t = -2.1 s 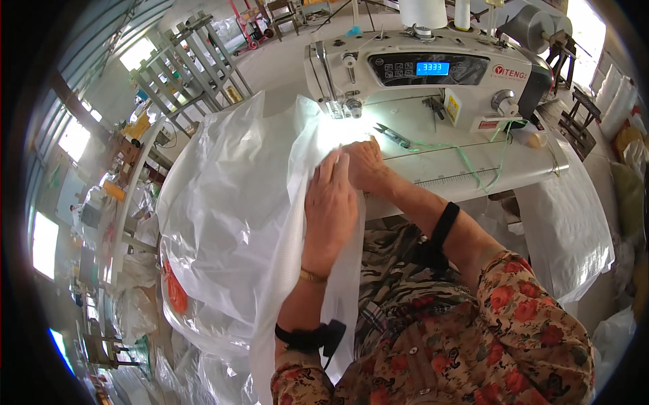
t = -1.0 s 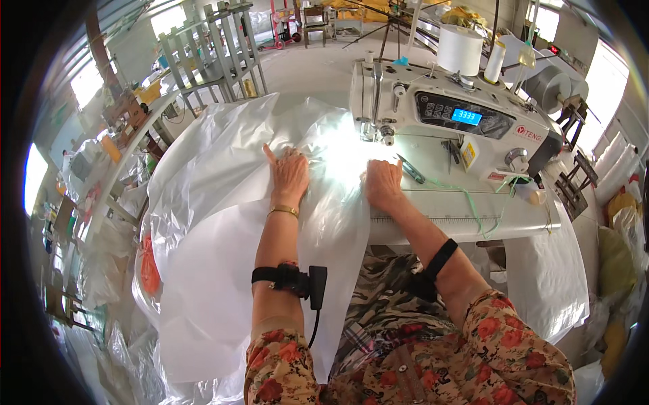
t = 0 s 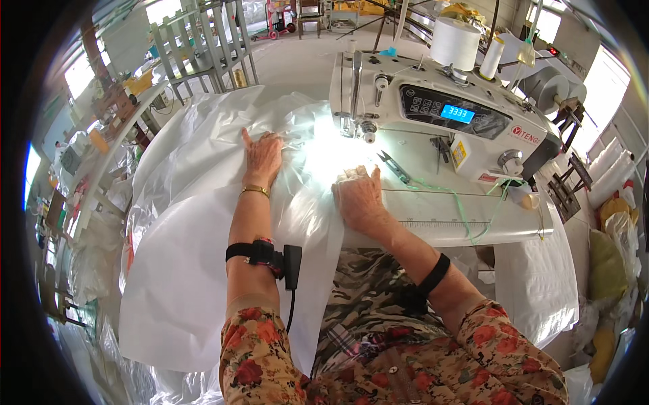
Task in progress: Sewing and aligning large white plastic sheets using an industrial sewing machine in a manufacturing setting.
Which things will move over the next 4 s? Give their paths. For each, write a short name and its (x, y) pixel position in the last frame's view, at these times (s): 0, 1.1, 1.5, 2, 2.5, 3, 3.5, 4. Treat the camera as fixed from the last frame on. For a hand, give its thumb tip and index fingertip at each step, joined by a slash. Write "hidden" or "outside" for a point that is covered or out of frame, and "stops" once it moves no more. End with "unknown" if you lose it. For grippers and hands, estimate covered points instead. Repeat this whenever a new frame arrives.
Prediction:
large white plastic sheet: (223, 213) (243, 231) (241, 245) (246, 267) (234, 259) (241, 260) (245, 267) (256, 272)
left hand: (274, 144)/(279, 148) (201, 161)/(190, 155) (190, 213)/(187, 218) (173, 313)/(173, 321) (337, 322)/(336, 319) (265, 299)/(237, 281) (242, 287)/(239, 277) (265, 300)/(261, 297)
right hand: (337, 188)/(343, 183) (334, 192)/(336, 177) (342, 192)/(348, 186) (339, 195)/(341, 178) (261, 283)/(250, 262) (331, 309)/(318, 304) (379, 342)/(371, 335) (409, 345)/(401, 337)

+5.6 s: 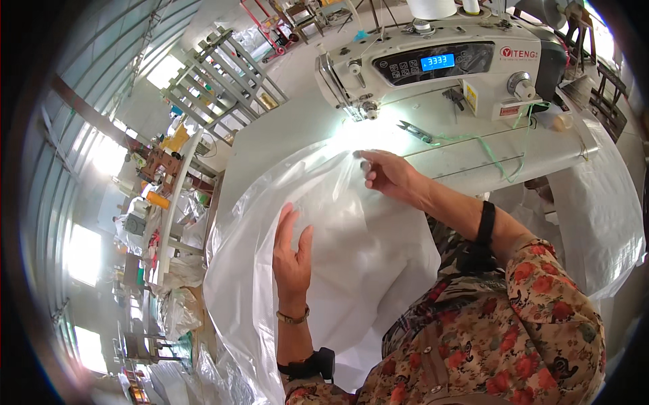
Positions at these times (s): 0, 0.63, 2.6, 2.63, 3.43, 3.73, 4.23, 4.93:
large white plastic sheet: (319, 253) (319, 260) (325, 250) (325, 251) (331, 237) (336, 234) (335, 231) (329, 230)
left hand: (303, 230)/(290, 211) (370, 354)/(350, 338) (365, 255)/(365, 253) (366, 254)/(366, 254) (360, 248)/(369, 259) (365, 248)/(368, 257) (370, 251)/(356, 268) (368, 245)/(360, 259)
right hand: (362, 158)/(357, 162) (421, 294)/(421, 309) (405, 280)/(409, 288) (404, 276)/(408, 285) (383, 284)/(385, 274) (378, 292)/(366, 284) (422, 268)/(416, 255) (409, 267)/(419, 257)

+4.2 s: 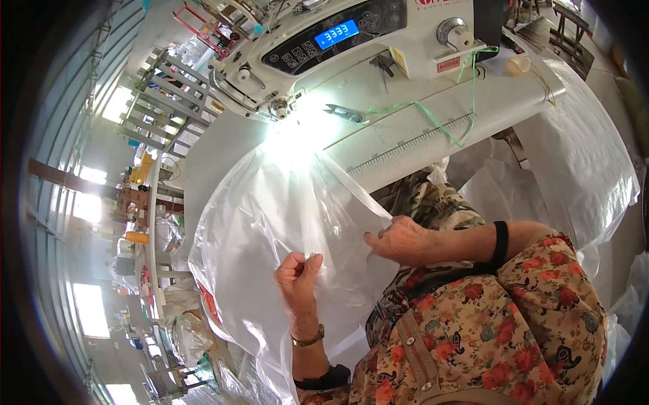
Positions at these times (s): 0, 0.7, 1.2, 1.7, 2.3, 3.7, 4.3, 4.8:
large white plastic sheet: (284, 238) (268, 246) (278, 243) (278, 242) (272, 250) (273, 240) (290, 234) (290, 230)
left hand: (319, 253)/(309, 274) (315, 249)/(310, 264) (299, 257)/(297, 265) (327, 249)/(322, 262) (344, 250)/(339, 261) (345, 272)/(348, 259) (338, 261)/(339, 254) (341, 258)/(344, 251)
right hand: (387, 254)/(377, 242) (356, 268)/(365, 254) (373, 266)/(376, 247) (362, 289)/(361, 273) (353, 264)/(361, 254) (370, 252)/(364, 246) (422, 185)/(430, 193) (542, 309)/(537, 309)

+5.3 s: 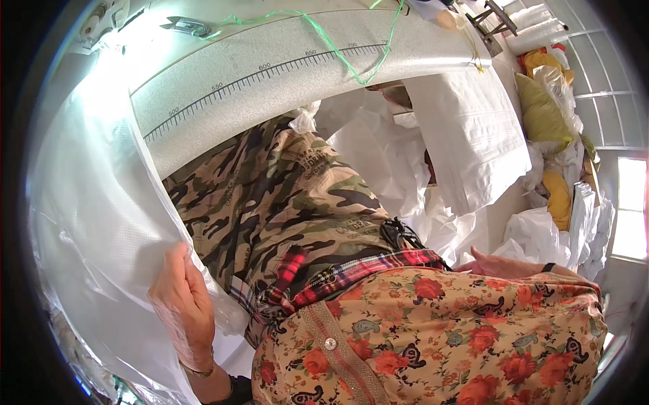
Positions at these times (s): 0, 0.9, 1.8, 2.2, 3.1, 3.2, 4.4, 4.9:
large white plastic sheet: (101, 233) (105, 223) (104, 223) (104, 219) (75, 278) (74, 286) (106, 315) (97, 297)
left hand: (184, 263)/(185, 248) (183, 256)/(184, 243) (180, 253)/(182, 243) (183, 249)/(183, 239) (160, 278)/(162, 274) (168, 270)/(171, 267) (185, 276)/(167, 263) (188, 260)/(187, 265)
right hand: (472, 256)/(455, 281) (447, 286)/(450, 281) (452, 250)/(438, 253) (449, 222)/(436, 229) (208, 55)/(219, 64) (158, 72)/(167, 75) (243, 296)/(240, 283) (245, 314)/(238, 302)

